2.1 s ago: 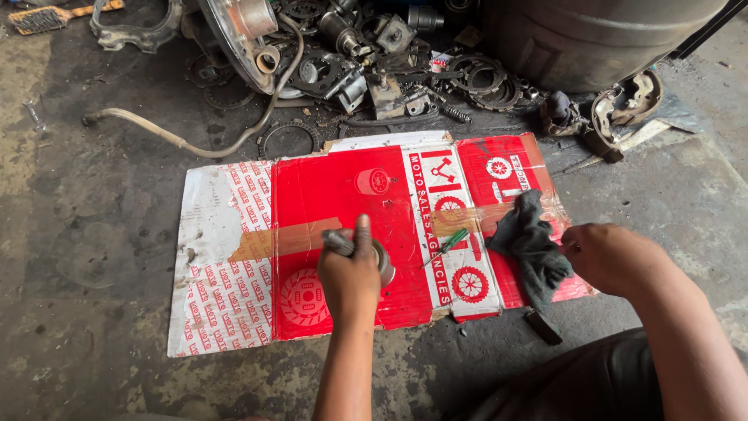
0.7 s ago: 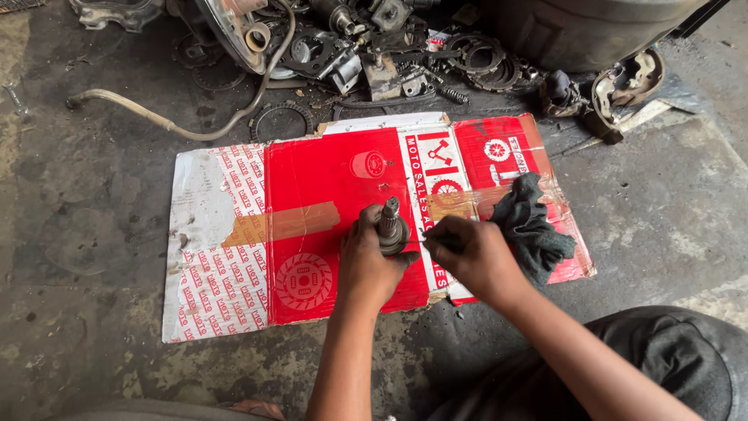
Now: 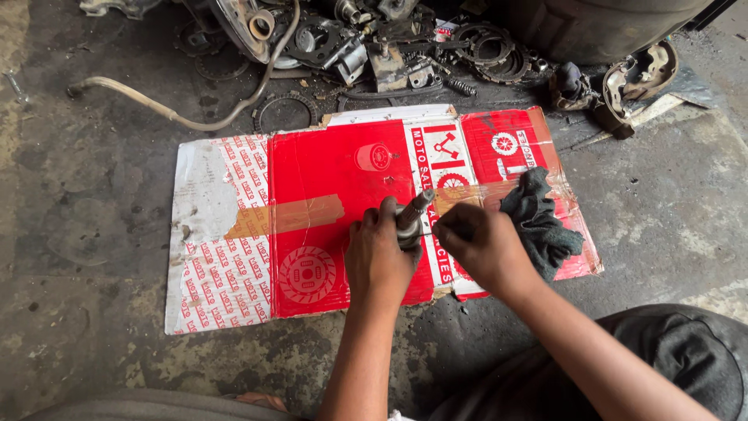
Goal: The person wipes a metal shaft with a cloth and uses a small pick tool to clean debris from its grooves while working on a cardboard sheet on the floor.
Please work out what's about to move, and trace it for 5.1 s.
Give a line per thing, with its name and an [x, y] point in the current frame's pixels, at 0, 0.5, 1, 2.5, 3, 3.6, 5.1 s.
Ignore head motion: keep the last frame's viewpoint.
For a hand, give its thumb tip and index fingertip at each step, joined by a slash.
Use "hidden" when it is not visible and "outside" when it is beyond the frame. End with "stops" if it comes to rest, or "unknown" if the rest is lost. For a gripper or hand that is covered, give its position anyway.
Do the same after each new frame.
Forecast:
splined metal shaft with cup housing: [409, 220] [409, 216] [415, 219] [420, 221] [426, 221] [432, 223] [431, 215]
left hand: [415, 245]/[392, 201] [417, 246]/[391, 200] [417, 248]/[396, 201] [417, 247]/[403, 209] [417, 247]/[404, 215] [420, 245]/[406, 214] [424, 245]/[407, 206]
right hand: [438, 233]/[441, 229] [443, 245]/[437, 232] [444, 249]/[437, 239] [444, 243]/[446, 237] [445, 238]/[445, 230] [449, 243]/[451, 239] [453, 246]/[461, 244]

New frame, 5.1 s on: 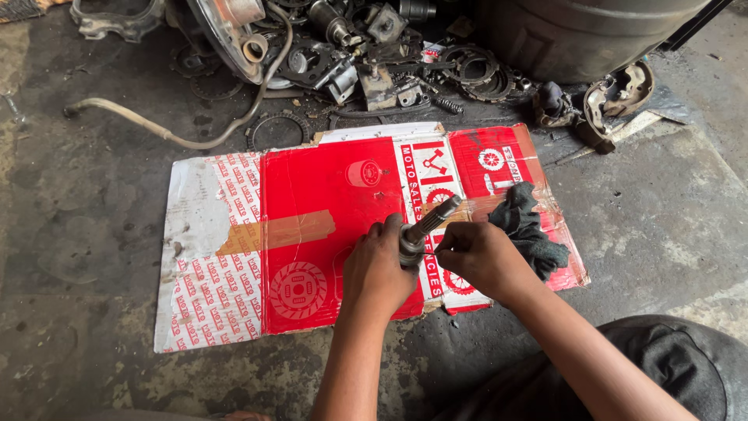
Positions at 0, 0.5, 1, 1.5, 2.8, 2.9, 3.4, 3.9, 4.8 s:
small green-handled pick tool: [437, 253] [441, 253] [442, 261] [446, 252] [446, 260] [450, 247] stops
left hand: [415, 260]/[398, 222] [418, 261]/[391, 231] [419, 258]/[394, 236] [417, 255]/[404, 237] [421, 253]/[406, 233] [421, 251]/[405, 234] [438, 259]/[397, 227] [428, 263]/[401, 222] [438, 260]/[415, 227]
right hand: [444, 261]/[451, 259] [445, 259]/[451, 254] [443, 260]/[453, 261] [450, 254]/[464, 256] [450, 254]/[459, 258] [453, 252]/[462, 257] [456, 251]/[467, 251] stops

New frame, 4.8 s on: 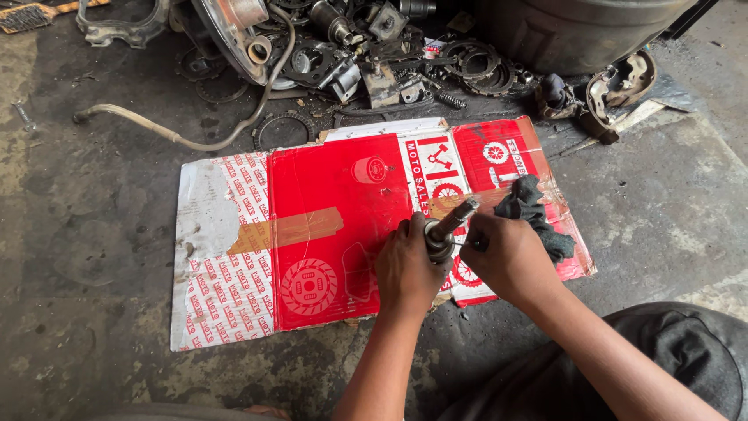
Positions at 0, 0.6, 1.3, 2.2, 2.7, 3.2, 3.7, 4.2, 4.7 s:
splined metal shaft with cup housing: [443, 232] [447, 228] [450, 233] [453, 230] [463, 225] [465, 230] [442, 205] [436, 228] [445, 230]
small green-handled pick tool: [464, 243] [471, 241] [473, 254] [469, 251] [481, 234] [475, 250] [530, 206] [508, 211] [477, 236]
left hand: [449, 255]/[425, 222] [449, 255]/[425, 224] [452, 251]/[428, 225] [451, 254]/[428, 223] [461, 259]/[437, 219] [445, 267]/[432, 237] [451, 246]/[427, 212] [457, 254]/[431, 217] [465, 255]/[426, 222]
right hand: [468, 250]/[478, 247] [473, 250]/[480, 249] [475, 254]/[487, 255] [476, 255]/[489, 256] [483, 239]/[496, 236] [481, 251]/[492, 248] [536, 207]/[536, 211] [521, 213]/[523, 216] [480, 239]/[479, 231]

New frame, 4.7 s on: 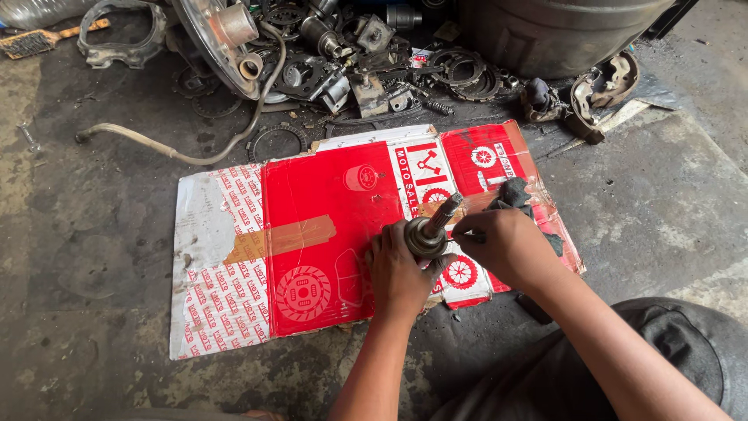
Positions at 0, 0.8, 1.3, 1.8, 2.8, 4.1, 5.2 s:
splined metal shaft with cup housing: [429, 233] [432, 243] [432, 245] [432, 240] [435, 243] [431, 238] [446, 241]
small green-handled pick tool: [459, 237] [456, 252] [457, 263] [451, 274] hidden [456, 257] [474, 241]
left hand: [450, 257]/[410, 226] [446, 259]/[413, 242] [443, 260]/[412, 245] [446, 266]/[415, 245] [446, 259]/[413, 221] [445, 248]/[419, 235] [455, 263]/[428, 247]
right hand: [462, 240]/[461, 233] [454, 257]/[461, 254] [457, 268]/[463, 265] [454, 278]/[458, 272] [466, 245]/[459, 239] [459, 258]/[461, 256] [482, 243]/[478, 238]

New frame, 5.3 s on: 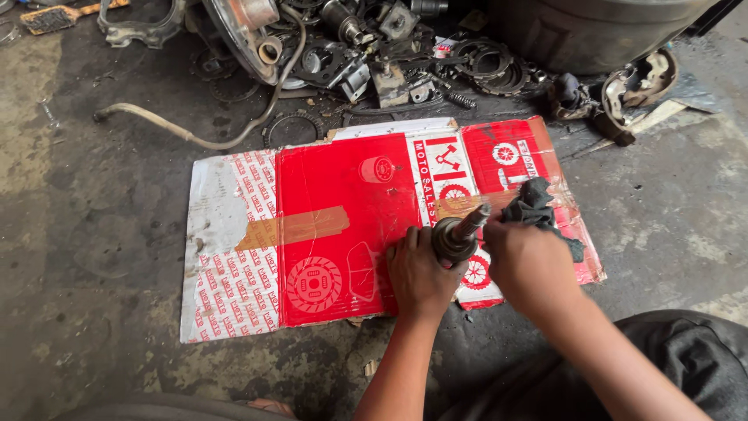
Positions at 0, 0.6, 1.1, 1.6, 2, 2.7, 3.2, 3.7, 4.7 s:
splined metal shaft with cup housing: [457, 236] [453, 233] [452, 231] [421, 207] [388, 177] [427, 185] [423, 177] [404, 181] [416, 211]
small green-handled pick tool: [484, 242] [480, 243] [483, 244] [548, 198] [542, 183] [533, 182] [527, 180] [529, 181] [522, 205]
left hand: [464, 256]/[436, 244] [459, 253]/[432, 242] [460, 251]/[431, 236] [447, 212]/[406, 206] [430, 185]/[389, 176] [451, 202]/[407, 182] [454, 191]/[401, 180] [436, 188]/[379, 180] [352, 175]/[369, 181]
right hand: [494, 250]/[486, 243] [486, 243]/[486, 243] [484, 247]/[482, 242] [558, 193]/[562, 200] [548, 188]/[553, 196] [543, 190]/[548, 194] [539, 188]/[545, 194] [539, 189]/[542, 193] [539, 171]/[510, 205]

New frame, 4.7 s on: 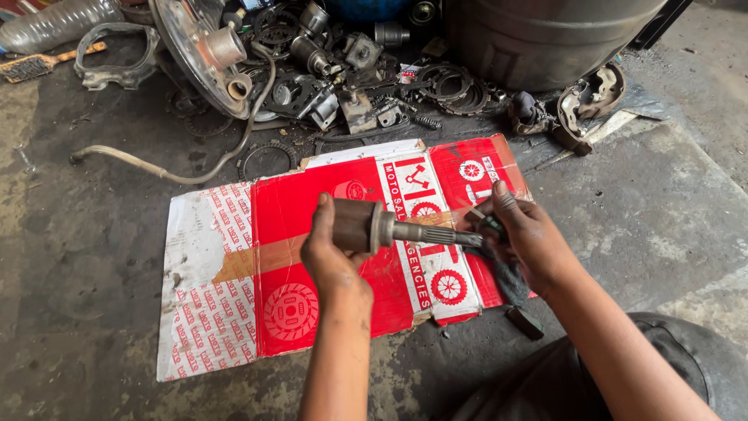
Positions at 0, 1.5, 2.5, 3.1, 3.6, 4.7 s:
splined metal shaft with cup housing: [386, 229] [402, 216] [359, 206] [368, 221] [388, 216] [410, 220]
small green-handled pick tool: [486, 219] [479, 213] [469, 223] [443, 236] [468, 213] [473, 204]
left hand: [320, 199]/[341, 203] [343, 213]/[379, 217] [387, 202]/[350, 212] [390, 203]/[343, 215] [422, 237]/[386, 209] [451, 237]/[409, 211]
right hand: [498, 186]/[476, 219] [482, 201]/[477, 194] [470, 216]/[484, 223] [452, 235]/[452, 235] [478, 199]/[474, 207] [477, 184]/[474, 187]

